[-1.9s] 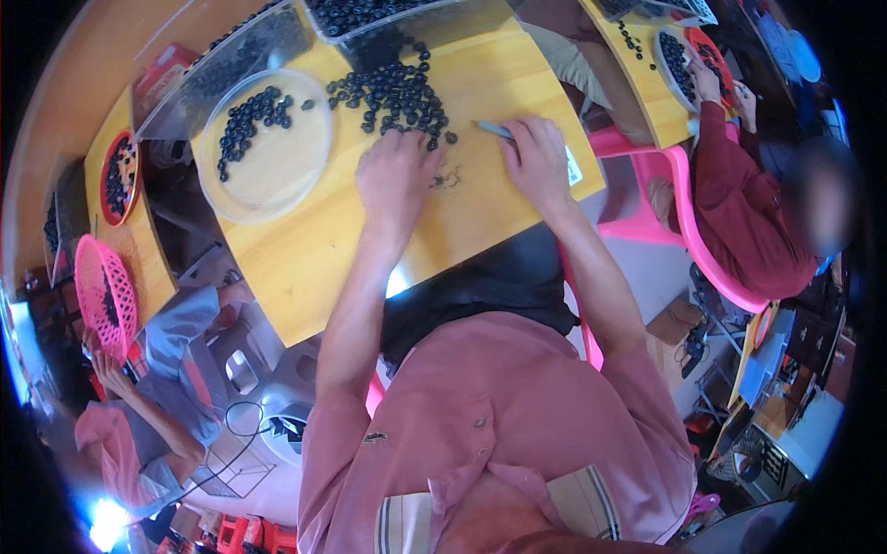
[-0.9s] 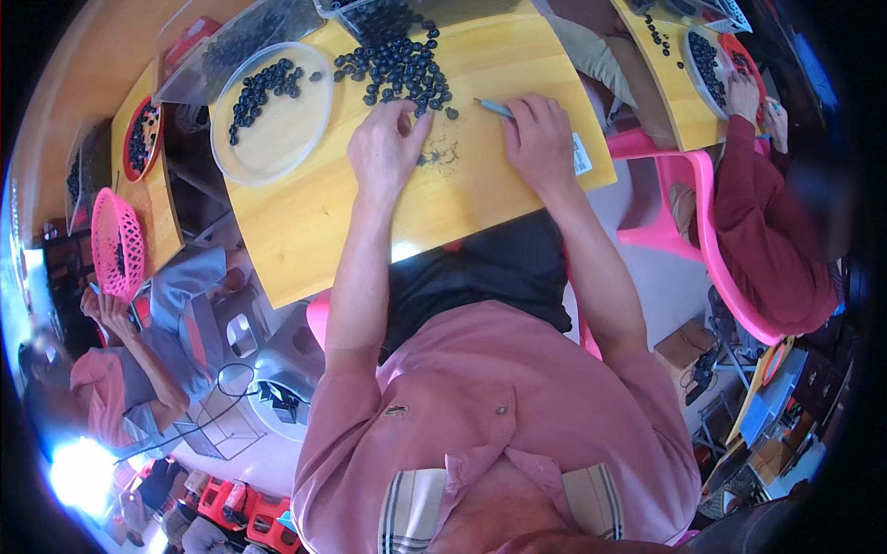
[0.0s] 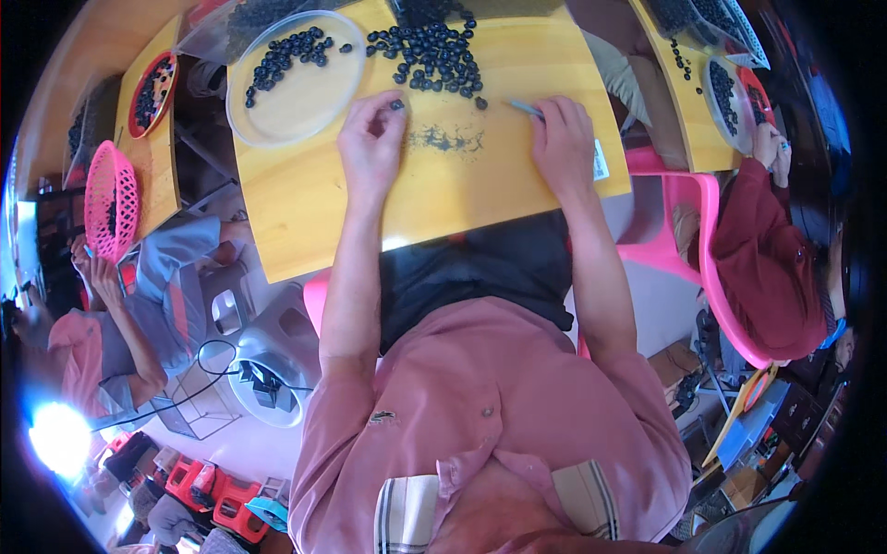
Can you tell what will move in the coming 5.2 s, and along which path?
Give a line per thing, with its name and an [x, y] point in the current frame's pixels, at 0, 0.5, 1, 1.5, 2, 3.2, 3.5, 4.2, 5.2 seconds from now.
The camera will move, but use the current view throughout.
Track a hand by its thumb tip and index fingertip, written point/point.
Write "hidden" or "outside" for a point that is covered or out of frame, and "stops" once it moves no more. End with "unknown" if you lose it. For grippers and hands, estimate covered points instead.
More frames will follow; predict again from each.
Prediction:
small blue-handled knife: [527, 108] [526, 111] [518, 113] [521, 110] [472, 142] [466, 146] [467, 136] stops
small black bead: [396, 104] [401, 105] [397, 107] [397, 109] [439, 142] [442, 146] [435, 143] hidden hidden
left hand: [399, 112]/[398, 95] [404, 114]/[406, 96] [402, 114]/[402, 98] [402, 116]/[402, 98] [440, 150]/[434, 134] [446, 155]/[432, 129] [437, 153]/[427, 130] [387, 78]/[375, 63] [441, 142]/[429, 131]
right hand: [535, 117]/[539, 104] [533, 118]/[537, 105] [528, 122]/[531, 112] [530, 120]/[534, 112] [491, 153]/[479, 136] [484, 158]/[483, 147] [486, 148]/[484, 139] stops

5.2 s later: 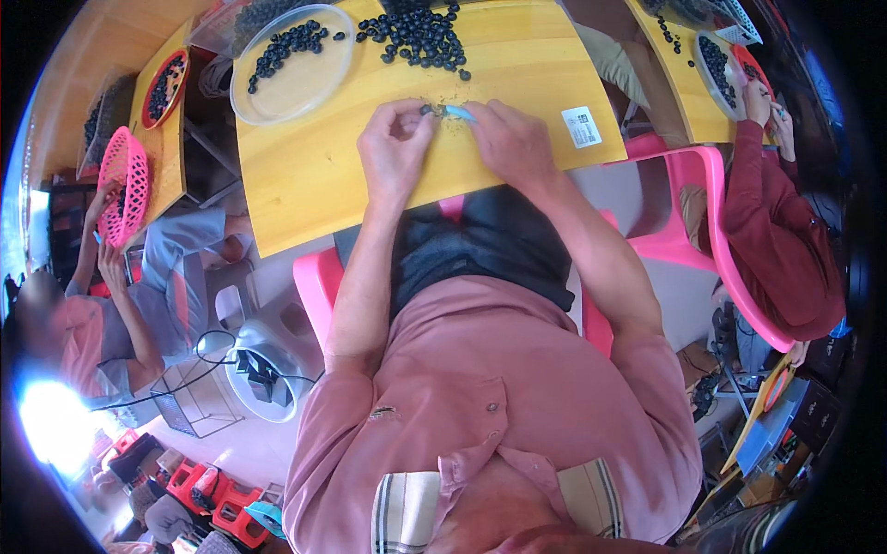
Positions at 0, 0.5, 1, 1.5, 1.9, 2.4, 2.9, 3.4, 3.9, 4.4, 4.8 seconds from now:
small black bead: hidden hidden hidden hidden hidden hidden [382, 78] [382, 78] [376, 79] [392, 94] [428, 115]
left hand: [430, 117]/[419, 108] [434, 121]/[424, 101] [436, 123]/[423, 103] [430, 122]/[419, 103] [325, 76]/[319, 62] [390, 70]/[396, 61] [388, 78]/[390, 71] [381, 82]/[388, 73] [378, 83]/[378, 70] [397, 98]/[390, 89] [435, 119]/[425, 104]

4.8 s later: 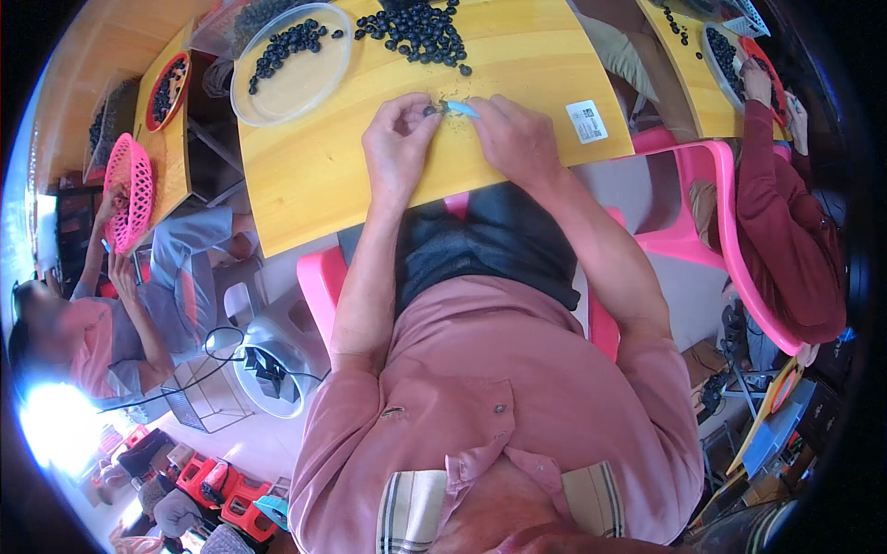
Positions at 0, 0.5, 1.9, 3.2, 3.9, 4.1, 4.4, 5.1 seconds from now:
small black bead: hidden hidden hidden [432, 111] [435, 113] [430, 112] [301, 62] hidden
left hand: [437, 115]/[427, 100] [438, 119]/[428, 98] [376, 100]/[371, 92] [438, 117]/[424, 100] [439, 120]/[426, 99] [434, 118]/[425, 105] [307, 68]/[298, 54] [403, 58]/[393, 46]

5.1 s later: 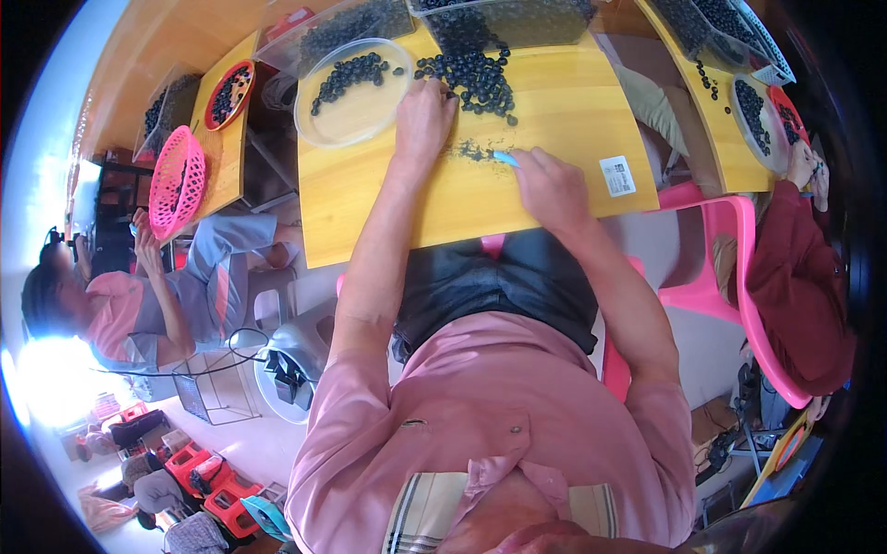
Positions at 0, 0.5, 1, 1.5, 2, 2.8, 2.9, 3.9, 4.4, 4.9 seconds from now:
small black bead: [449, 94] [451, 97] [444, 106] [447, 149] [472, 156] [476, 159] [476, 160] hidden hidden hidden
left hand: [452, 101]/[444, 89] [454, 101]/[446, 91] [447, 112]/[438, 106] [456, 154]/[447, 147] [474, 163]/[468, 150] [478, 167]/[471, 146] [478, 167]/[470, 146] [447, 155]/[444, 147] [440, 103]/[440, 87] [461, 117]/[460, 103]

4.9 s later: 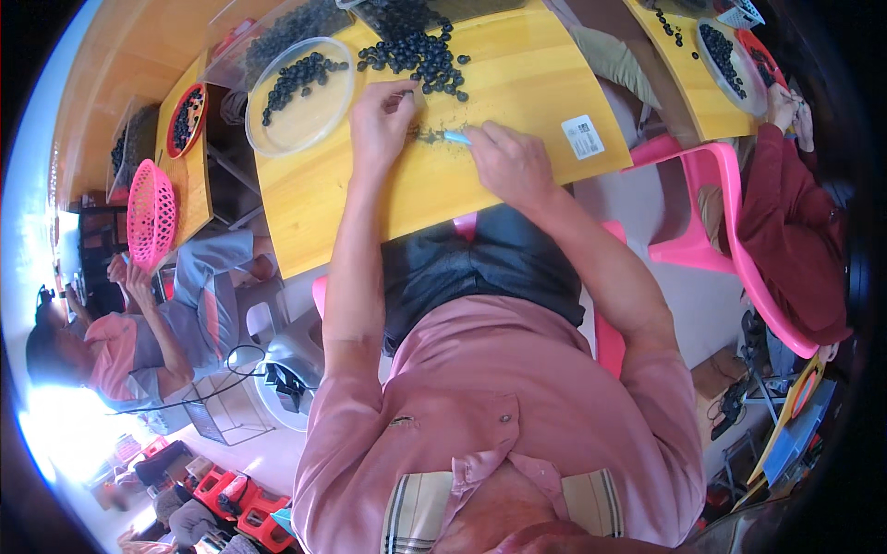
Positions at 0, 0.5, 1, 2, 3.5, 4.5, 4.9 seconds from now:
small black bead: [410, 90] [429, 136] [435, 138] hidden hidden hidden hidden
small black bead: hidden hidden hidden hidden [417, 120] [436, 134] [435, 135]
left hand: [414, 100]/[412, 86] [433, 141]/[426, 131] [439, 143]/[427, 125] [411, 142]/[406, 133] [420, 126]/[414, 116] [439, 143]/[429, 123] [438, 144]/[428, 124]

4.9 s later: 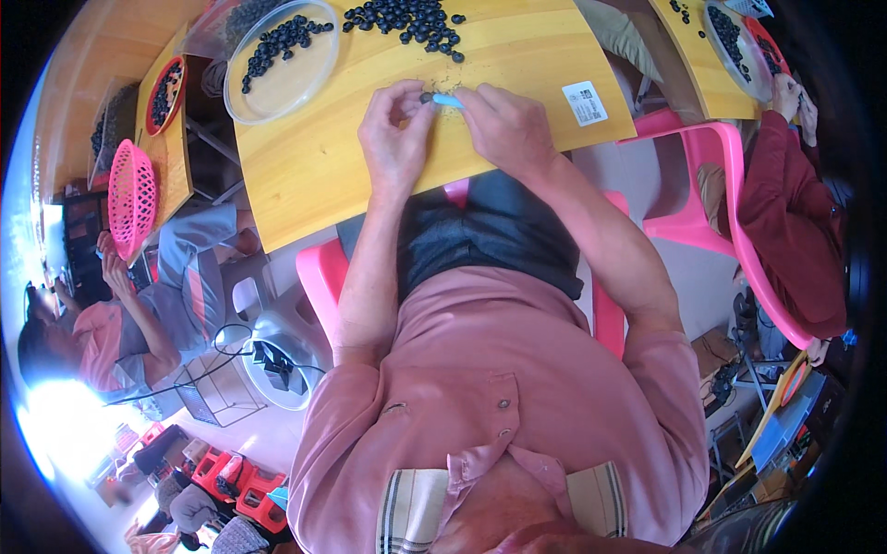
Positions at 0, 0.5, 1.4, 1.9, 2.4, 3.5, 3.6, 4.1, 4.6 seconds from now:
small black bead: hidden hidden hidden [401, 48] [421, 92] [426, 96] [426, 95] [419, 98] hidden
left hand: [429, 106]/[418, 86] [425, 105]/[410, 86] [402, 41]/[393, 27] [403, 54]/[402, 42] [426, 97]/[418, 88] [430, 103]/[416, 85] [430, 102]/[415, 86] [422, 105]/[414, 93] [347, 50]/[348, 28]

